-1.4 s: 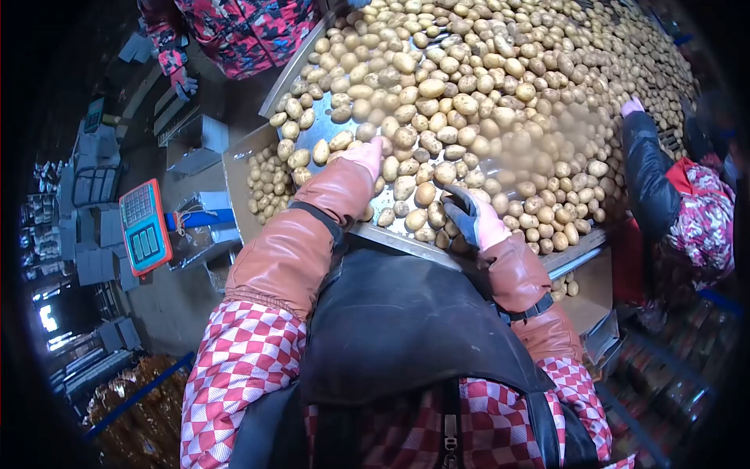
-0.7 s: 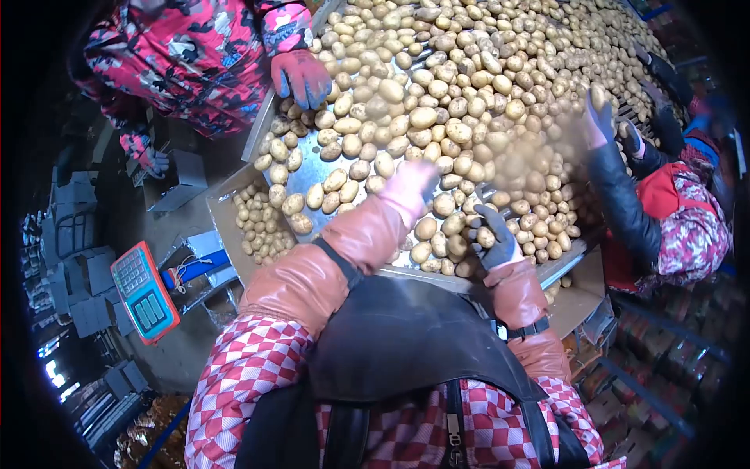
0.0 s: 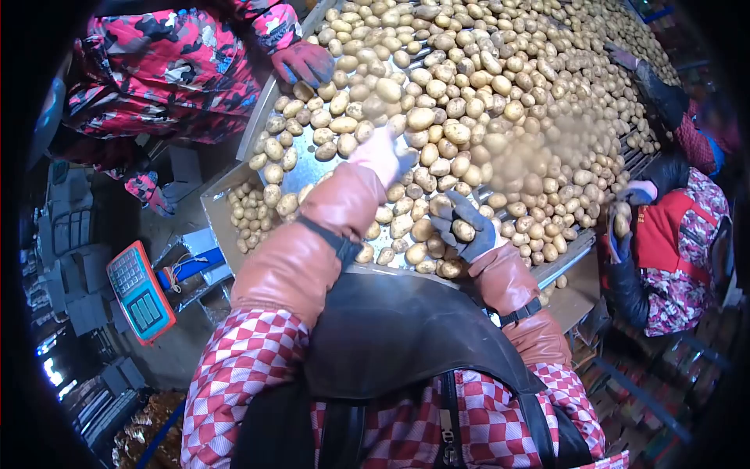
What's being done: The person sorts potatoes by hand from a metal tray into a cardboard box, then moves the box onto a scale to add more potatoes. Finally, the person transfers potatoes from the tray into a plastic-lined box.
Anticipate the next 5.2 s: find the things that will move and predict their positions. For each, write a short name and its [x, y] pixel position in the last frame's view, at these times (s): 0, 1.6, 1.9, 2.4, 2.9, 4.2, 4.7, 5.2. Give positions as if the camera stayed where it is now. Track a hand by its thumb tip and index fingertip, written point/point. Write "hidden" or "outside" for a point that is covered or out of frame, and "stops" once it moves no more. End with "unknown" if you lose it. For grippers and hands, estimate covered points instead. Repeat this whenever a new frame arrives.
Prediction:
handful of yellow potatoes: [463, 231] [326, 284] [237, 295] hidden hidden hidden hidden hidden
left hand: [421, 160]/[403, 143] [275, 281]/[271, 268] [225, 307]/[222, 299] [216, 301]/[215, 294] [241, 279]/[244, 269] [262, 227]/[265, 231] [265, 352]/[261, 345] [260, 241]/[269, 238]
right hand: [469, 204]/[452, 196] [333, 258]/[307, 263] [234, 291]/[238, 272] [329, 290]/[328, 284] [352, 305]/[352, 300] [354, 311]/[355, 310] [325, 295]/[326, 295] [346, 294]/[346, 294]

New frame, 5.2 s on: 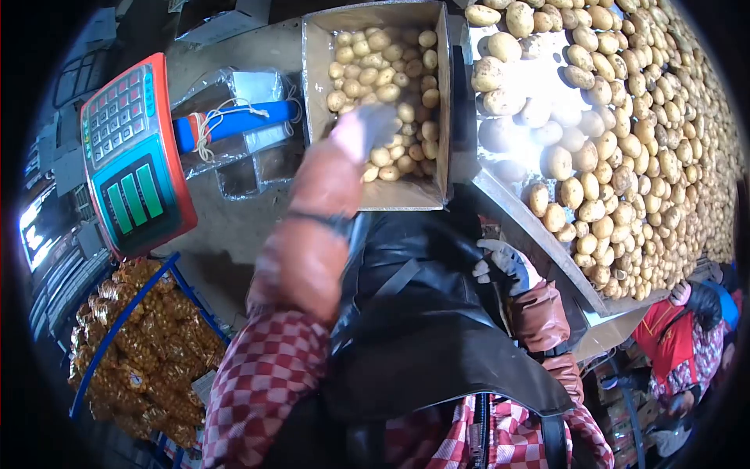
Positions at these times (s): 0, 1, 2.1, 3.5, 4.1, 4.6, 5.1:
oblong yellow potato: hidden hidden hidden [649, 296] [658, 308] [598, 381] hidden
left hand: [378, 116]/[388, 117] [404, 96]/[406, 90] [390, 75]/[369, 79] [650, 237]/[649, 227] [655, 249]/[657, 238] [659, 271]/[654, 252] [657, 275]/[672, 246]
right hand: [499, 252]/[483, 245] [507, 256]/[492, 246] [518, 265]/[501, 252] [657, 299]/[656, 279] [663, 314]/[667, 295] [603, 379]/[605, 376] [649, 311]/[655, 295]

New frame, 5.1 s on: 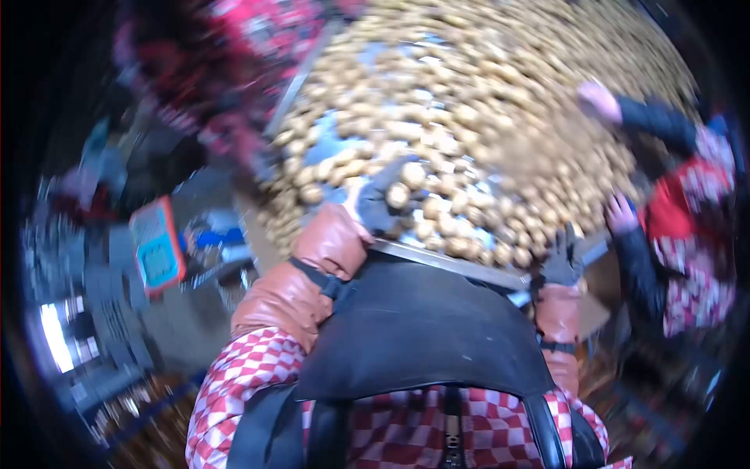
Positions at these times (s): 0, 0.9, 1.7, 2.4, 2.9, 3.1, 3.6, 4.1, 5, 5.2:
clear plastic box liner: [272, 217] [272, 217] [272, 217] [272, 216] [278, 212] [283, 208] [264, 231] [263, 222] stops
left hand: [415, 196]/[423, 165] [198, 245]/[206, 234] [246, 258]/[247, 262] [254, 265]/[259, 264] [248, 222]/[245, 222] [271, 222]/[274, 215] [217, 266]/[210, 263] [246, 203]/[244, 200] [271, 192]/[261, 190] [270, 199]/[260, 195]
right hand: [580, 248]/[575, 229] [390, 188]/[382, 185] [360, 250]/[365, 250] [319, 236]/[325, 234] [304, 250]/[303, 247] [324, 252]/[321, 249] [298, 254]/[295, 249] [300, 256]/[300, 252] [310, 263]/[310, 261] [304, 264]/[304, 260]

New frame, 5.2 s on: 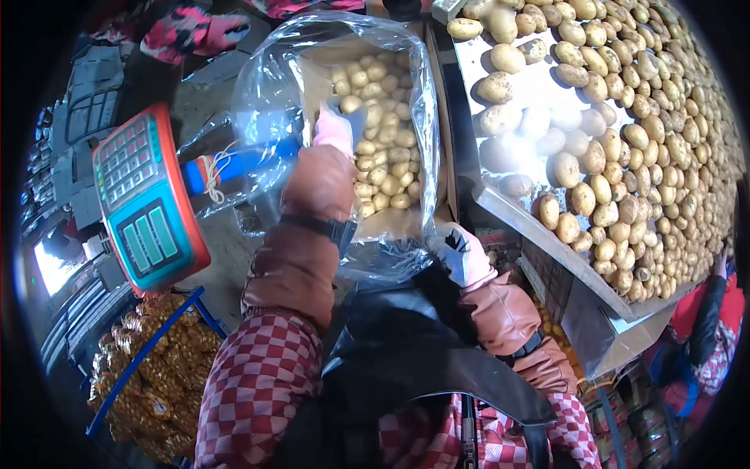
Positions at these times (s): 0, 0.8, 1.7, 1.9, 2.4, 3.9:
round yellow potato: hidden [434, 182] [646, 258] [649, 259] [632, 245] [476, 314]
round yellow potato: hidden hidden [621, 99] [640, 111] hidden hidden
left hand: [365, 109]/[342, 99] [463, 203]/[433, 162] [625, 143]/[610, 116] [640, 155]/[626, 126] [446, 170]/[436, 132] [281, 250]/[286, 249]
right hand: [434, 243]/[433, 235] [499, 236]/[486, 211] [656, 254]/[642, 233] [659, 258]/[646, 239] [645, 240]/[628, 220] [468, 288]/[461, 291]

